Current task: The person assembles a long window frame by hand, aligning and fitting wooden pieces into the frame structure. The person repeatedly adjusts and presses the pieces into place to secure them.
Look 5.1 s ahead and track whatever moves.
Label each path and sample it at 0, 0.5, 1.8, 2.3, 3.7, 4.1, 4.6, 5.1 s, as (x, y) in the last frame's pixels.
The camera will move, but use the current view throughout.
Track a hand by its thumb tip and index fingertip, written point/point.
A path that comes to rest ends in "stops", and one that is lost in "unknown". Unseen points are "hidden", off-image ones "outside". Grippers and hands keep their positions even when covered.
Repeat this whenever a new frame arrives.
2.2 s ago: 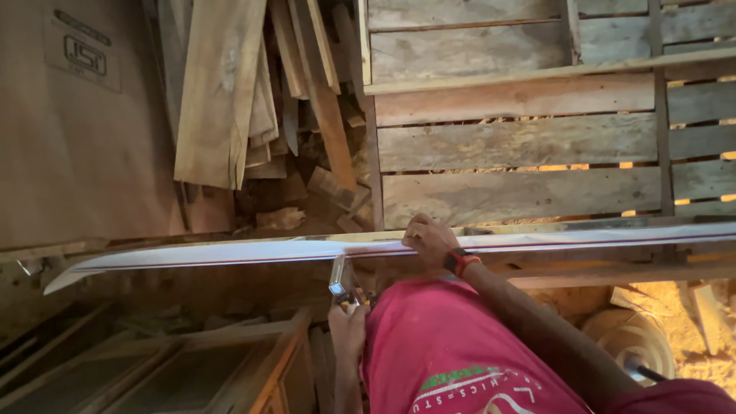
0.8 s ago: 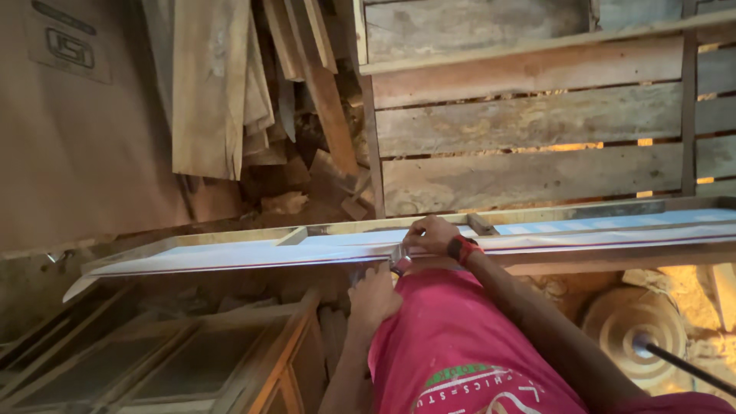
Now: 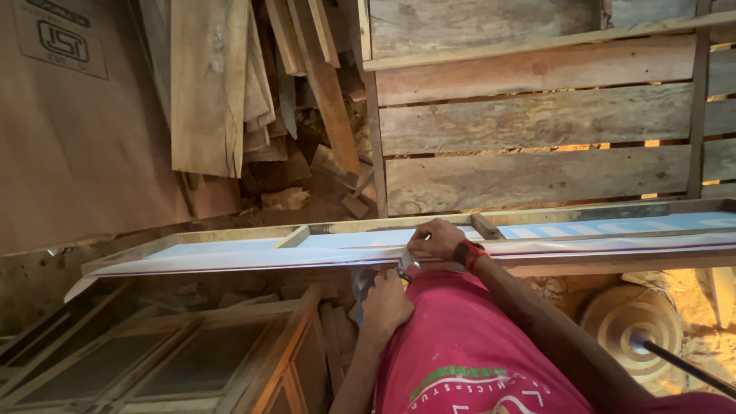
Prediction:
metal staple gun: (407, 268) hidden hidden (349, 279) (252, 290) (302, 272) (367, 249) (433, 225)
long wooden frame with printed banner: (435, 239) (432, 238) (430, 237) (429, 240) (395, 238) (642, 235) (662, 223) (675, 218)
left hand: (405, 298)/(393, 275) (415, 295)/(396, 263) (403, 276)/(392, 271) (368, 295)/(364, 297) (261, 291)/(255, 285) (410, 230)/(403, 213) (418, 248)/(414, 220) (434, 246)/(435, 210)
right hand: (410, 244)/(414, 242) (376, 256)/(392, 252) (385, 241)/(392, 246) (413, 239)/(412, 230) (366, 254)/(357, 231) (370, 253)/(363, 229) (410, 251)/(409, 229) (495, 237)/(499, 211)

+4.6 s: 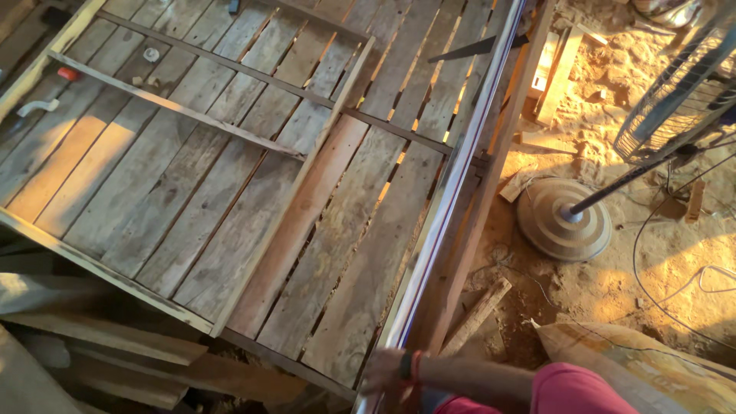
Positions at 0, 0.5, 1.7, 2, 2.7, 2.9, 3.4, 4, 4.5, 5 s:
metal staple gun: outside (371, 368) (321, 315) (322, 320) (325, 337) stops
long wooden frame with printed banner: (446, 198) (444, 191) (426, 230) (420, 237) (406, 252) (413, 242) (413, 240) (415, 245) (420, 243) (416, 247)
left hand: (384, 397)/(358, 383) (388, 381)/(355, 363) (344, 321)/(315, 310) (339, 331)/(316, 312) (388, 375)/(367, 369) (391, 365)/(367, 353) (385, 369)/(372, 362) (382, 360)/(376, 355) (395, 326)/(389, 327) (390, 325)/(387, 327)
right hand: (381, 411)/(361, 397) (405, 321)/(386, 303) (425, 316)/(406, 304) (429, 309)/(411, 298) (419, 304)/(395, 296) (407, 324)/(388, 315) (394, 355)/(375, 354) (402, 311)/(398, 306) (397, 309)/(396, 304) (394, 316)/(393, 311)

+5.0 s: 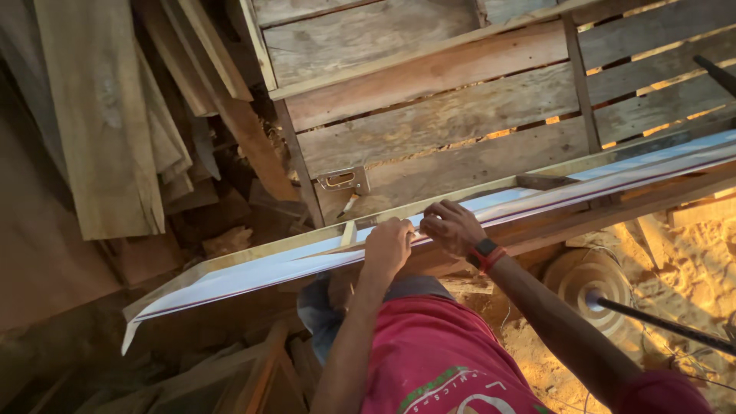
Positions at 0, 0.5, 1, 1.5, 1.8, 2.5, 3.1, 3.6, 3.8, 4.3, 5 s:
long wooden frame with printed banner: (500, 205) (512, 206) (457, 219) (447, 219) (414, 226) (402, 226) (413, 223) (431, 221) (427, 221) (435, 218) (396, 232)
left hand: (412, 233)/(409, 232) (386, 253)/(381, 248) (347, 263)/(343, 257) (247, 292)/(248, 281) (187, 302)/(192, 282) (115, 316)/(109, 300) (188, 310)/(178, 284) (258, 291)/(256, 279) (257, 292)/(254, 287) (258, 279)/(259, 277) (187, 308)/(189, 296)
right hand: (423, 231)/(426, 227) (425, 234)/(429, 230) (425, 226)/(426, 226) (437, 224)/(439, 225) (438, 220)/(442, 221) (441, 223)/(444, 223) (441, 223)/(444, 224) (439, 225)/(440, 222) (437, 224)/(438, 221) (381, 259)/(370, 245) (312, 264)/(319, 259)

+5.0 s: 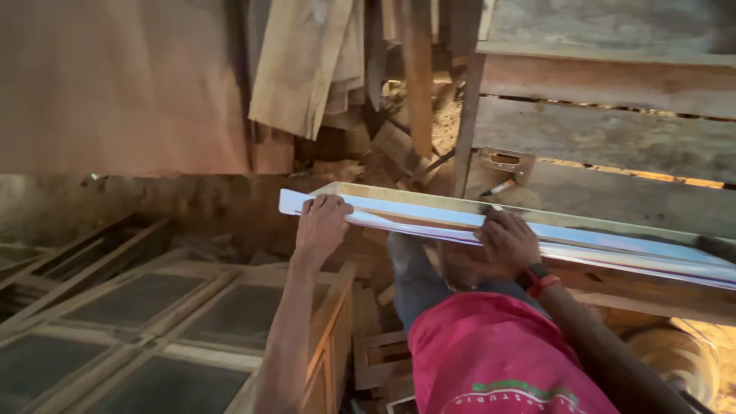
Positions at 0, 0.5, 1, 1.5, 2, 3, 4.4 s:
long wooden frame with printed banner: (609, 246) (594, 242) (595, 244) (588, 242) (591, 241) (583, 235) (657, 255)
left hand: (346, 222)/(352, 212) (336, 217)/(342, 210) (310, 211)/(319, 203) (304, 211)/(306, 203) (304, 209)/(303, 202) (342, 219)/(339, 212) (343, 212)/(341, 206)
right hand: (477, 235)/(484, 233) (478, 245)/(485, 235) (481, 229)/(487, 226) (480, 234)/(486, 230) (479, 233)/(488, 231) (390, 221)/(398, 218) (471, 240)/(468, 233)

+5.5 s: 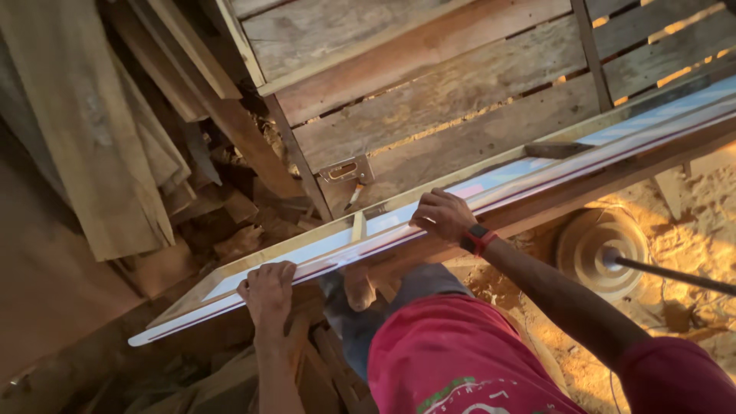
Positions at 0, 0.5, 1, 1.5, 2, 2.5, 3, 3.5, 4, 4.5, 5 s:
metal staple gun: (348, 174) (348, 174) (348, 174) (348, 174) (348, 174) (348, 174) (361, 197) (377, 225) (396, 260) (433, 263) (440, 245)
long wooden frame with printed banner: (512, 177) (501, 181) (548, 171) (633, 130) (596, 142) (526, 176) (604, 148) (573, 156) (548, 179) (538, 174) (530, 178)
left hand: (289, 269)/(287, 264) (388, 235)/(384, 234) (385, 235)/(377, 232) (410, 198)/(401, 197) (376, 202)/(369, 200) (377, 226)/(369, 226) (390, 172)/(381, 161) (350, 180)/(342, 163) (417, 291)/(412, 274) (458, 287)/(454, 268) (463, 272)/(447, 255)
right hand: (414, 222)/(419, 221) (421, 219)/(428, 214) (410, 224)/(419, 219) (430, 202)/(431, 199) (434, 200)/(439, 198) (451, 225)/(453, 221) (462, 246)/(464, 244) (448, 233)/(450, 232) (468, 214)/(460, 212) (456, 206)/(453, 206) (447, 220)/(445, 217)

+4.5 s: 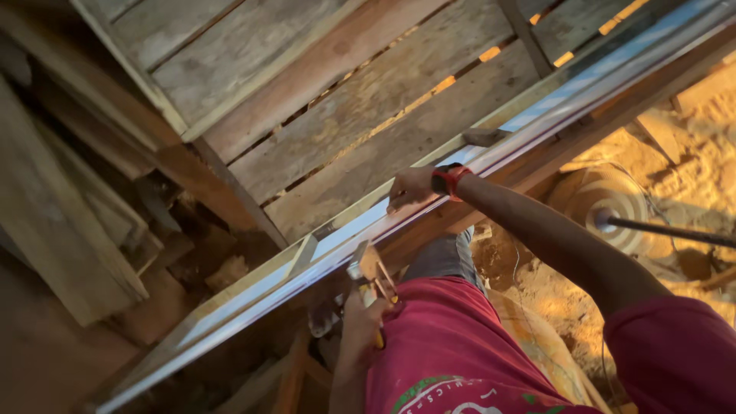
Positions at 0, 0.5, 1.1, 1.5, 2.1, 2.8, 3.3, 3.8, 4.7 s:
metal staple gun: (369, 276) (378, 255) (380, 255) (390, 266) (374, 249) (322, 304) (323, 289) (331, 283) (341, 263)
long wooden frame with printed banner: (471, 159) (456, 167) (455, 167) (443, 175) (447, 170) (411, 189) (411, 188) (414, 187) (420, 182)
left hand: (388, 301)/(385, 281) (397, 282)/(383, 265) (399, 268)/(385, 264) (398, 264)/(393, 257) (392, 268)/(386, 262) (351, 324)/(342, 312) (345, 312)/(332, 297) (349, 309)/(327, 287) (353, 290)/(338, 279)
right hand: (393, 209)/(393, 207) (378, 229)/(381, 224) (354, 241)/(370, 231) (344, 246)/(357, 232) (379, 214)/(382, 203) (339, 245)/(345, 231) (335, 243)/(340, 232) (334, 243)/(341, 234) (333, 236)/(342, 230)

